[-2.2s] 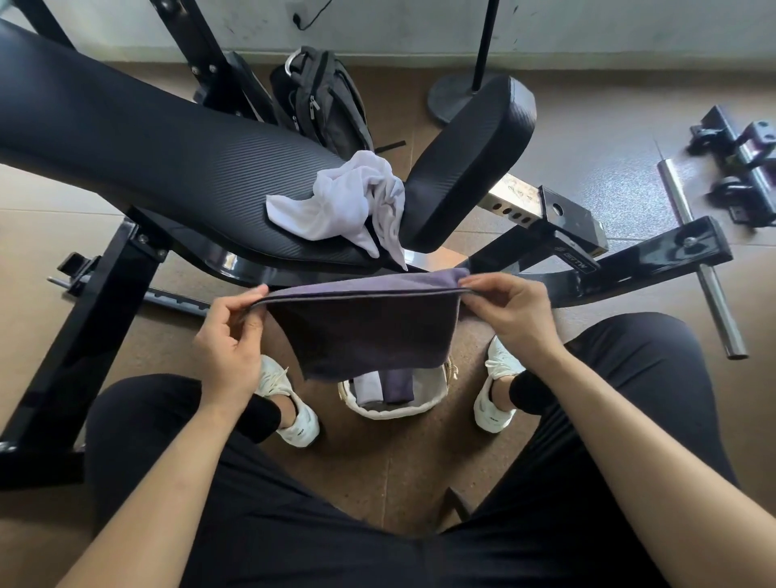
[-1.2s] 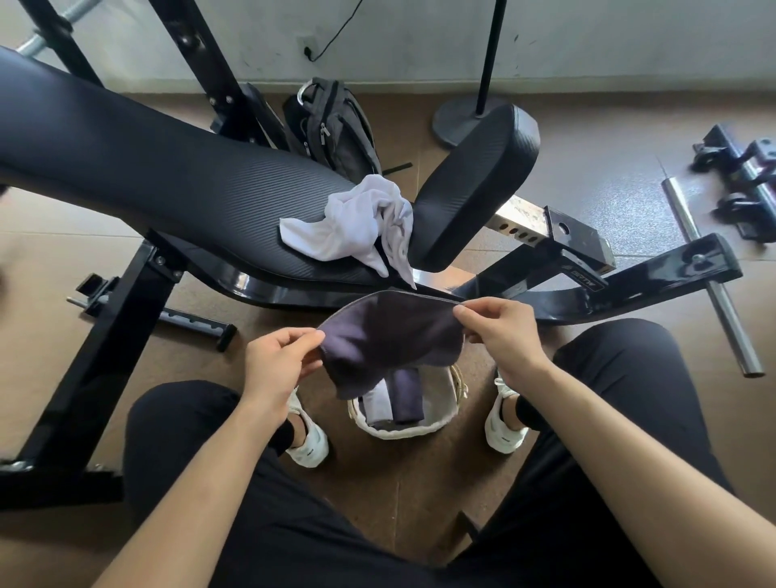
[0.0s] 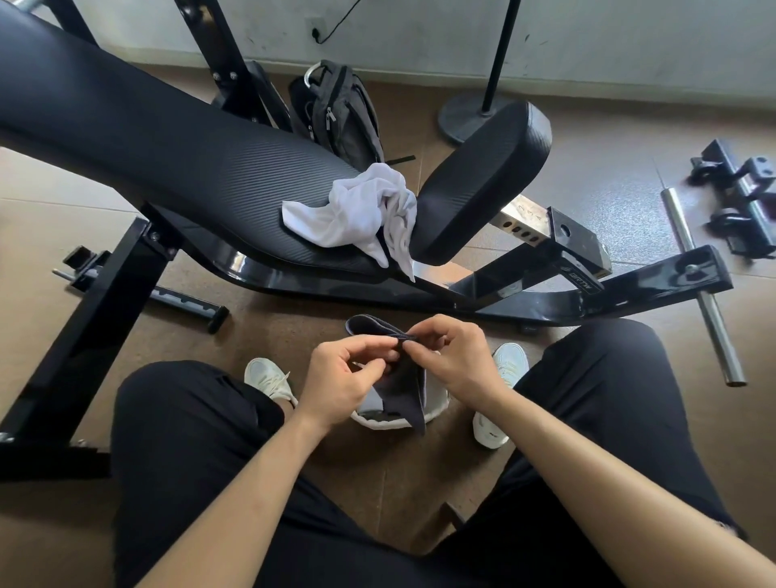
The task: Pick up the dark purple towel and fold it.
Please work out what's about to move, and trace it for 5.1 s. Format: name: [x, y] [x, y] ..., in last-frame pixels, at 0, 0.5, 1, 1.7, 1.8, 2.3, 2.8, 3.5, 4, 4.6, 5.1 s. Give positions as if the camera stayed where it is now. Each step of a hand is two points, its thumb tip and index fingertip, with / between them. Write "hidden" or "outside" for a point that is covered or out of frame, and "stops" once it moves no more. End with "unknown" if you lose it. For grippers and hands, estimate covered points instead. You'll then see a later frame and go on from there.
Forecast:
dark purple towel: [400, 379] [408, 368] [395, 374] [422, 383] [417, 390] [437, 367] [468, 335] [428, 342] [417, 348] [402, 358] [412, 359]
left hand: [380, 360]/[394, 337] [362, 360]/[363, 348] [380, 352]/[377, 342] [398, 369]/[401, 350] [398, 366]/[399, 354] [405, 390]/[403, 374] [394, 386]/[395, 370] [357, 350]/[353, 320] [381, 383]/[354, 306] [408, 387]/[390, 310] [394, 376]/[410, 337]
right hand: [408, 345]/[407, 336] [438, 335]/[434, 331] [427, 364]/[422, 334] [435, 360]/[410, 324] [438, 369]/[410, 347] [473, 334]/[455, 300] [551, 288]/[549, 253] [502, 327]/[506, 282] [468, 345]/[468, 291] [418, 373]/[405, 318] [411, 364]/[414, 304]

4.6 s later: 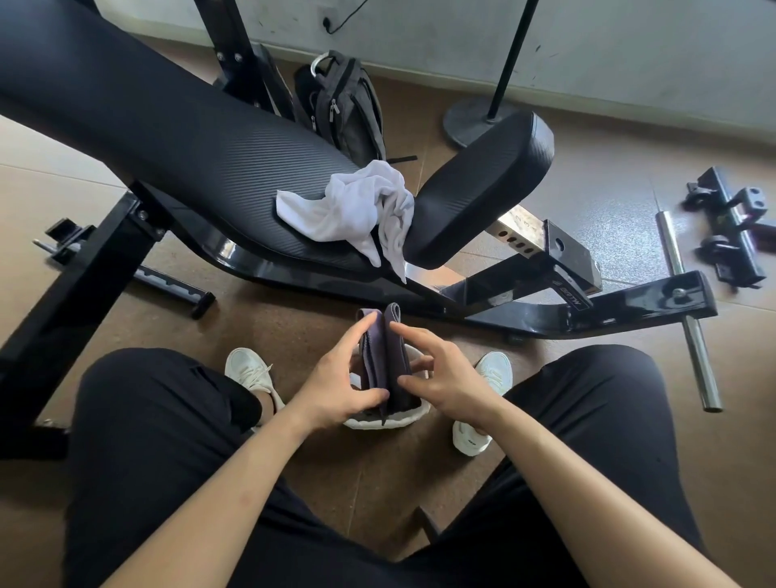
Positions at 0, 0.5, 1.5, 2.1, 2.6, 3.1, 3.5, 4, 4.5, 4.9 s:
dark purple towel: [386, 361] [395, 363] [402, 351] [392, 362] [394, 368] [392, 361] [388, 372] [383, 384] [386, 368] [386, 343]
left hand: [389, 392]/[377, 311] [376, 379]/[396, 340] [380, 371]/[382, 320] [388, 394]/[363, 315] [384, 381]/[372, 319] [392, 380]/[388, 327] [398, 398]/[393, 331] [380, 405]/[400, 352] [367, 366]/[377, 346] [383, 344]/[360, 334]
right hand: [400, 378]/[391, 320] [394, 368]/[402, 307] [445, 356]/[439, 293] [424, 372]/[409, 323] [412, 377]/[407, 320] [402, 369]/[410, 305] [397, 381]/[399, 322] [403, 384]/[407, 352] [412, 374]/[408, 354] [400, 367]/[409, 363]

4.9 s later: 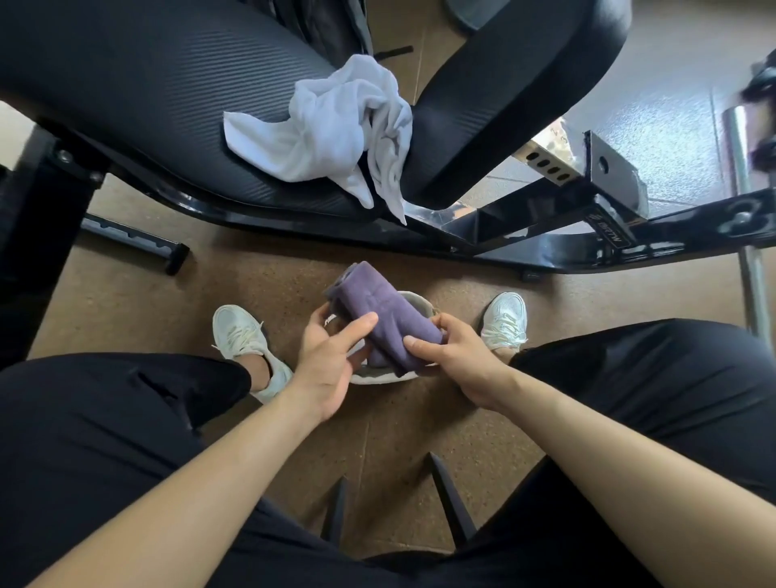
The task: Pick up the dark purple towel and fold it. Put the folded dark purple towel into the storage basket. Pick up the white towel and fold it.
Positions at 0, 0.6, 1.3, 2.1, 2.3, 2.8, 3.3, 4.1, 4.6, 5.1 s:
dark purple towel: [386, 315] [388, 316] [398, 338] [417, 341] stops
white towel with embossed logo: [299, 145] [299, 145] [299, 145] [299, 145] [299, 145] [299, 145] [299, 145] [292, 137] [258, 134] [267, 129]
crumpled white towel: [372, 112] [372, 112] [372, 112] [372, 112] [372, 112] [372, 112] [372, 112] [351, 100] [348, 110] outside
left hand: [381, 322]/[353, 302] [388, 327]/[357, 269] [404, 343]/[397, 309] [413, 349]/[413, 313] [411, 350]/[408, 315] [415, 350]/[406, 314] [399, 321]/[392, 303] [290, 148]/[281, 169] [187, 103]/[201, 108] [213, 126]/[215, 127]
right hand: [403, 343]/[414, 335] [394, 344]/[408, 336] [429, 338]/[430, 303] [439, 327]/[437, 305] [440, 329]/[436, 305] [441, 329]/[438, 304] [431, 306]/[432, 296] [358, 133]/[364, 86] [370, 81]/[366, 79] outside

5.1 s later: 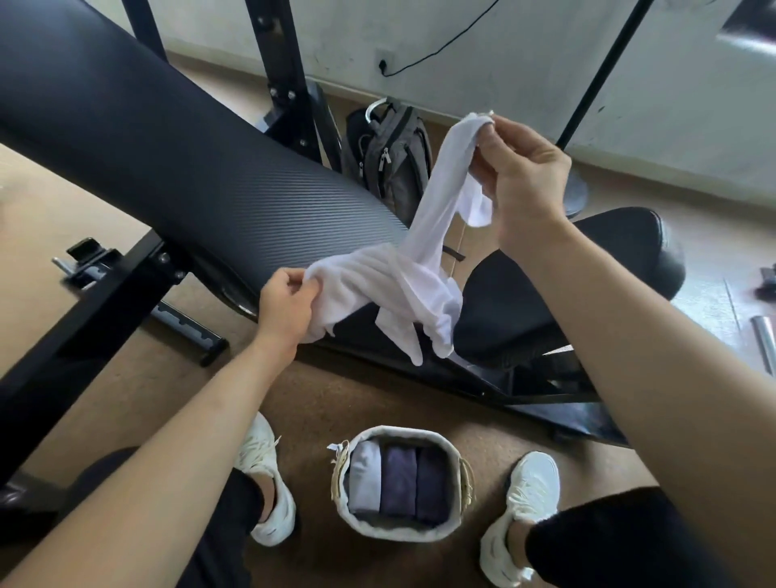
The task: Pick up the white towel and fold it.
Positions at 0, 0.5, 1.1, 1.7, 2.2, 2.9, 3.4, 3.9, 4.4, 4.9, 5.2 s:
white towel with embossed logo: [358, 285] [372, 353] [354, 322] [343, 399] [386, 544] [391, 516] [381, 467] [391, 479] [412, 444] [418, 556] [412, 544]
crumpled white towel: [443, 212] [437, 264] [420, 292] [427, 300] stops
left hand: [313, 275]/[313, 274] [358, 339]/[352, 327] [323, 271]/[318, 285] [330, 425]/[319, 403] [397, 550]/[398, 538] [321, 484]/[346, 466] [291, 442]/[307, 433] [269, 422]/[267, 423] [322, 446]/[323, 453] [423, 533]/[433, 531] [398, 542]/[399, 538]
right hand: [479, 135]/[477, 129] [464, 188]/[463, 187] [444, 315]/[442, 305] [400, 434]/[408, 430] [419, 537]/[408, 481] [446, 565]/[455, 561] [485, 490]/[490, 498] [535, 494]/[542, 502] [535, 458]/[534, 459] [434, 539]/[424, 504] [452, 508]/[450, 506]

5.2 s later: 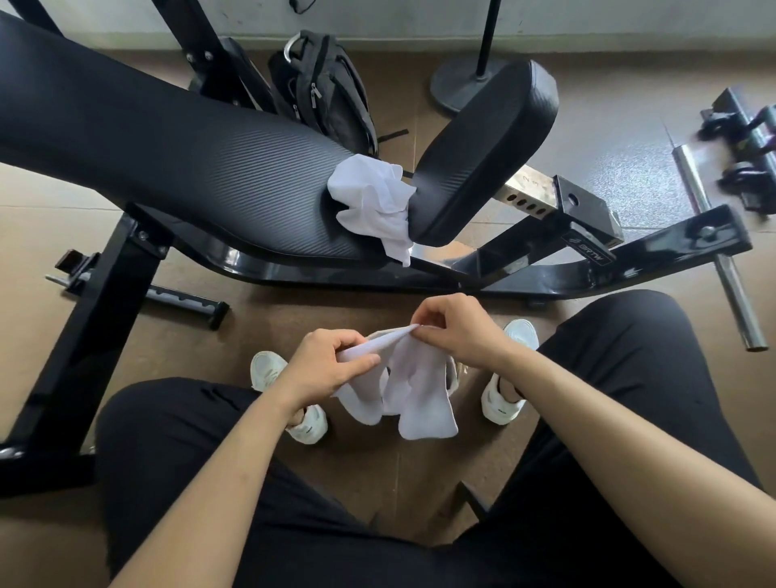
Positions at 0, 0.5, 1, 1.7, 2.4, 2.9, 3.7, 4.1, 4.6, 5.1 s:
white towel with embossed logo: [403, 378] [400, 335] [389, 347] [407, 366] [380, 346] [358, 331] [390, 332] [401, 313] [399, 327] [399, 322]
left hand: [378, 357]/[378, 355] [357, 346]/[346, 340] [370, 319]/[369, 305] [386, 331]/[392, 316] [350, 308]/[360, 305] [258, 294]/[266, 289] [293, 315]/[300, 310] [312, 328]/[314, 305] [304, 312]/[307, 308] [345, 313]/[344, 311]
right hand: [414, 328]/[412, 328] [456, 293]/[452, 295] [424, 313]/[415, 301] [398, 325]/[400, 321] [395, 343]/[400, 341] [446, 325]/[453, 322] [471, 306]/[477, 303] [488, 282]/[489, 284] [480, 288]/[482, 292] [444, 291]/[441, 290]

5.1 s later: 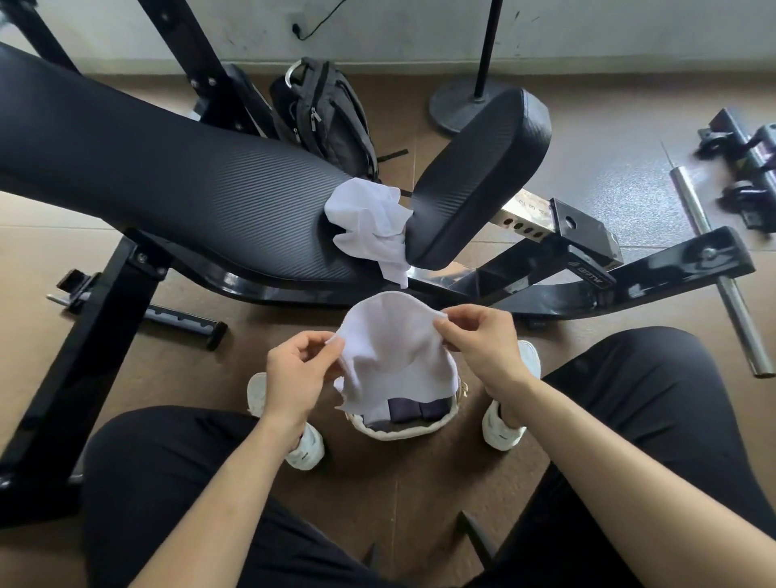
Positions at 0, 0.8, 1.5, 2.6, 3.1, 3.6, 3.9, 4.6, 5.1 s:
white towel with embossed logo: [393, 352] [385, 375] [404, 376] [426, 343] [451, 334] [433, 337] [425, 332] [418, 333] [407, 352]
left hand: [337, 342]/[337, 340] [372, 364]/[393, 344] [361, 370]/[364, 355] [396, 403]/[395, 391] [364, 375]/[367, 366] [338, 348]/[326, 348] [317, 338]/[311, 338] [348, 374]/[329, 318] [351, 370]/[350, 327]
right hand: [438, 319]/[436, 319] [387, 362]/[395, 339] [421, 338]/[421, 332] [460, 292]/[459, 293] [530, 266]/[530, 269] [531, 275]/[531, 281] [525, 279]/[528, 285] [500, 304]/[487, 273] [465, 344]/[459, 290]

